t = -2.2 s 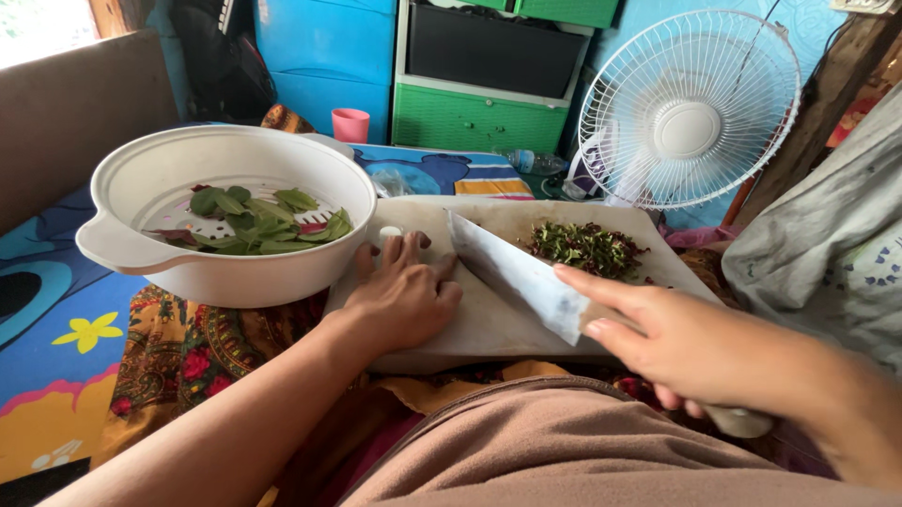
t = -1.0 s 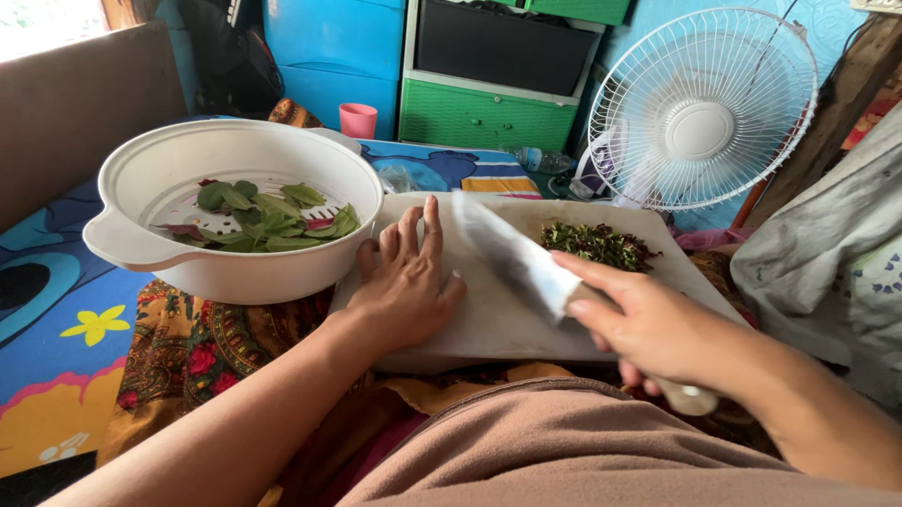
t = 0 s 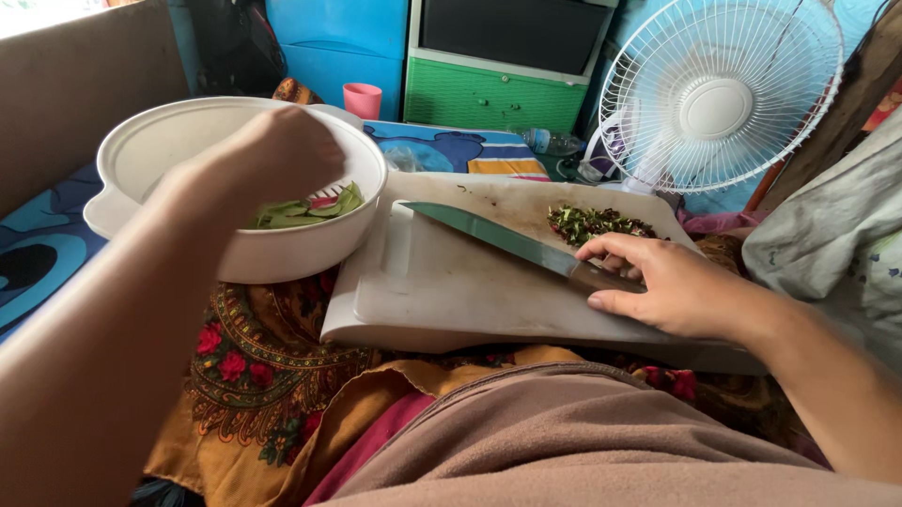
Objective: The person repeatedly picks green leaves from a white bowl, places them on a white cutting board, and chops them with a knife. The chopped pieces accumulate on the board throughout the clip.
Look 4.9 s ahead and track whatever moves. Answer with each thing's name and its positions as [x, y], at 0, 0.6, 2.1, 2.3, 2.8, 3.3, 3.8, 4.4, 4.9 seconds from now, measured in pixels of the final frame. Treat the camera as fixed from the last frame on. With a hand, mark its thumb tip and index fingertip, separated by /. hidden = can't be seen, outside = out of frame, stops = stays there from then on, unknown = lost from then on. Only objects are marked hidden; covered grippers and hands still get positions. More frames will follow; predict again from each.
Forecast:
kitchen knife with wooden handle: [550, 259] [542, 262] [488, 236] stops
small bunch of green leaves: hidden [285, 143] [466, 174] [312, 176] [305, 187] [299, 197] [401, 144] [314, 140] [308, 114]
left hand: [311, 167]/[305, 170] [288, 147]/[278, 138] [453, 180]/[457, 156] [295, 170]/[311, 130] [280, 205]/[287, 195] [297, 213]/[283, 195] [374, 141]/[375, 126] [315, 129]/[314, 125] [324, 112]/[317, 103]
right hand: [584, 303]/[575, 257] [582, 295]/[571, 249] [534, 213]/[526, 184] [535, 235]/[526, 206] [526, 261]/[510, 234] [517, 268]/[500, 243] [516, 252]/[503, 222] [513, 266]/[499, 240] [492, 261]/[477, 231]

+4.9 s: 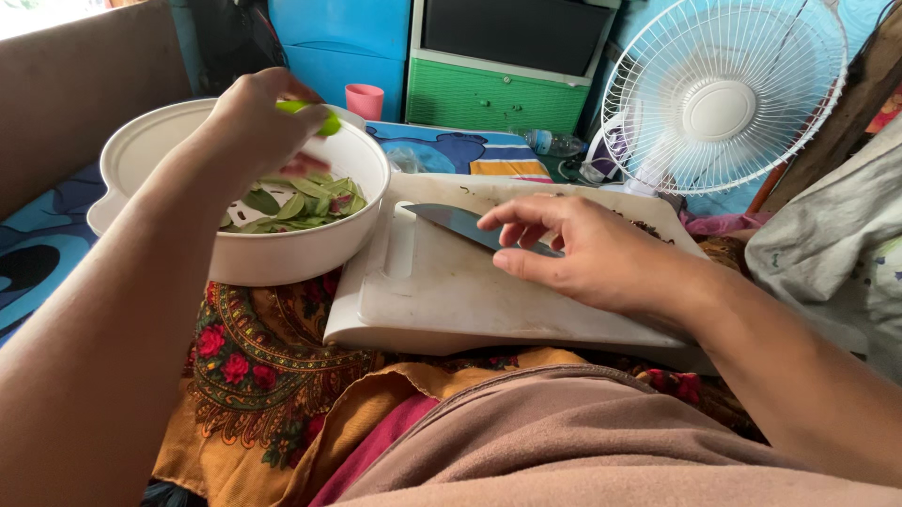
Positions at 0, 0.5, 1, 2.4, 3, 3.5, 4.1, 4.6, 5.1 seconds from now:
small bunch of green leaves: [313, 117] [522, 196] [532, 219] [532, 207] [521, 208] [537, 225] [549, 244] [539, 240] [547, 213]
left hand: [329, 115]/[321, 106] [509, 186]/[508, 183] [521, 217]/[519, 198] [531, 211]/[532, 223] [514, 203]/[522, 222] [532, 207]/[528, 208] [551, 219]/[521, 167] [543, 211]/[540, 216] [534, 221]/[530, 214]
right hand: [498, 263]/[483, 233] [538, 193]/[535, 185] [547, 226]/[537, 220] [546, 225]/[550, 220] [548, 243]/[535, 220] [553, 221]/[546, 219] [572, 211]/[553, 213] [570, 225]/[558, 211] [558, 212]/[555, 211]

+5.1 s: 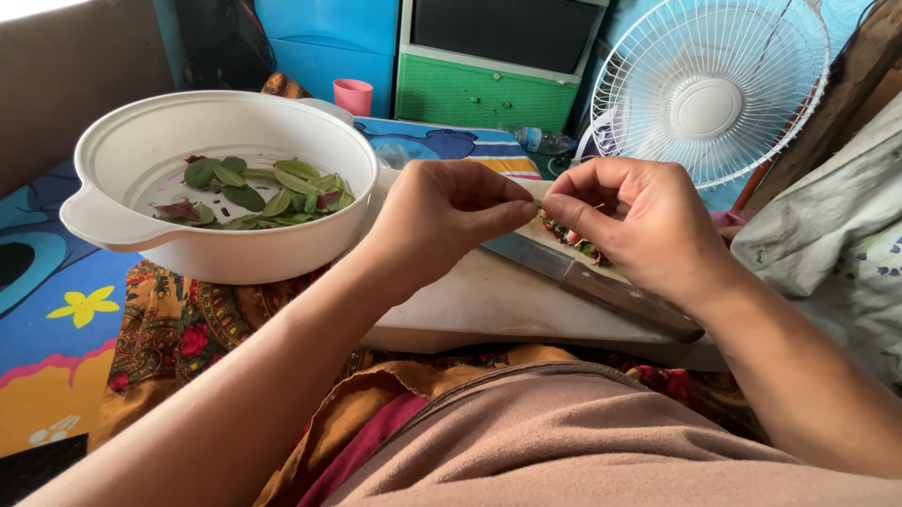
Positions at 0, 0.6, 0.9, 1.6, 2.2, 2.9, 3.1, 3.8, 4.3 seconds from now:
kitchen knife with wooden handle: [543, 261] [543, 261] [543, 261] [543, 261] [565, 249] [549, 246] [539, 251] [560, 269] [587, 286]
small bunch of green leaves: [538, 206] [518, 209] [519, 217] [496, 232] [465, 220] [473, 236] stops
left hand: [526, 214]/[521, 206] [517, 219]/[513, 197] [510, 213]/[504, 209] [486, 231]/[476, 218] [456, 218]/[452, 205] [465, 235]/[465, 219] [460, 235]/[465, 222] [455, 241]/[458, 224] [454, 239]/[452, 223]
right hand: [550, 205]/[547, 204] [536, 218]/[535, 203] [530, 222]/[527, 215] [516, 236]/[512, 216] [592, 276]/[604, 256] [584, 259]/[562, 228] [561, 272]/[551, 235] [586, 297]/[574, 253] [620, 318]/[604, 270]

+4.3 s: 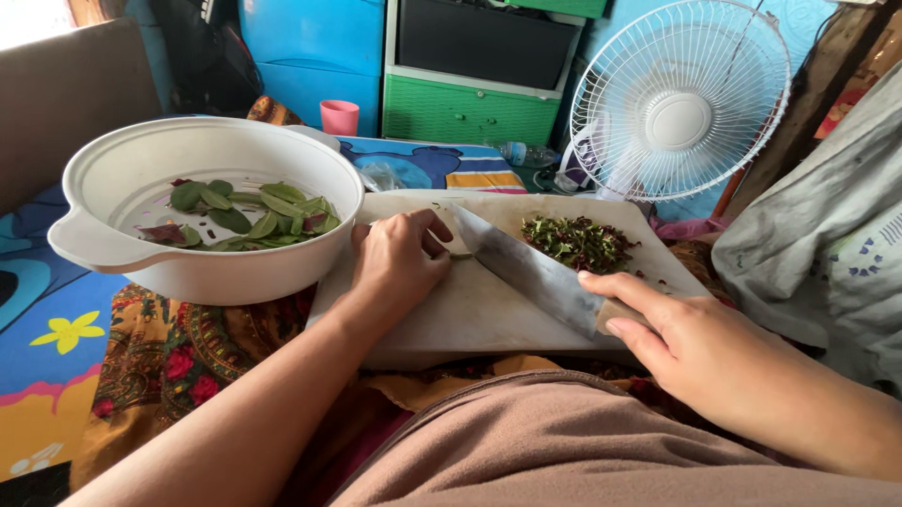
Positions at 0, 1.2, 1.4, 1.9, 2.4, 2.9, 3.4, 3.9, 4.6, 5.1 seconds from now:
kitchen knife with wooden handle: [571, 299] [539, 290] [527, 279] [508, 266] [539, 285] [616, 282] [539, 287] [522, 279] [531, 286] [577, 275]
right hand: [604, 329]/[589, 283] [572, 327]/[552, 273] [560, 316]/[538, 257] [540, 300]/[514, 243] [572, 317]/[550, 266] [648, 313]/[631, 259] [570, 316]/[561, 272] [551, 304]/[536, 267] [562, 310]/[549, 270] [607, 310]/[598, 269]

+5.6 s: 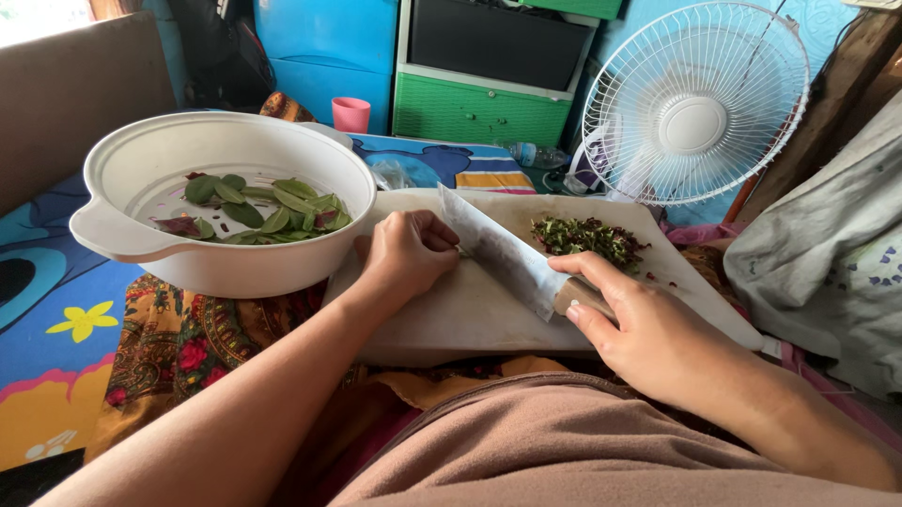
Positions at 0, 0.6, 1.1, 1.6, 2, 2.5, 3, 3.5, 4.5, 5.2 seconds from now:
kitchen knife with wooden handle: [538, 282] [513, 272] [556, 296] [583, 275] [547, 272] [537, 281] [516, 265] [561, 287] [544, 284] [552, 288]
right hand: [560, 308]/[548, 267] [542, 306]/[522, 252] [588, 331]/[571, 284] [615, 313]/[597, 262] [573, 301]/[560, 254] [560, 308]/[550, 264] [542, 298]/[526, 253] [587, 316]/[572, 267] [578, 315]/[568, 273] [580, 319]/[572, 279]

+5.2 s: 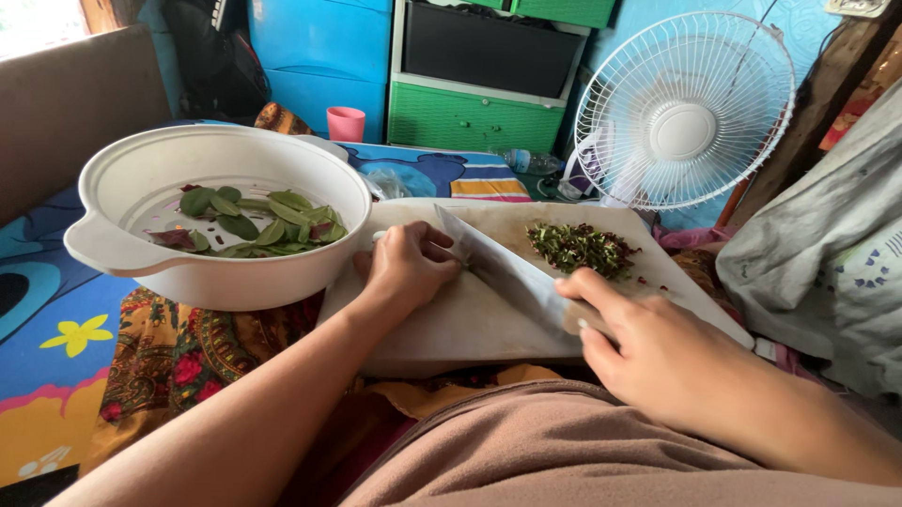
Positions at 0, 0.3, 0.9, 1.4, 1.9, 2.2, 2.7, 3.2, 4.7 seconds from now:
kitchen knife with wooden handle: [544, 297] [547, 295] [571, 274] [529, 288] [520, 286] [503, 275] [550, 304] [600, 278] [531, 293]
right hand: [573, 327]/[564, 288] [579, 329]/[570, 286] [610, 308]/[599, 270] [557, 318]/[544, 276] [553, 322]/[536, 275] [544, 312]/[517, 265] [590, 346]/[575, 301] [638, 307]/[618, 268] [561, 327]/[534, 274]

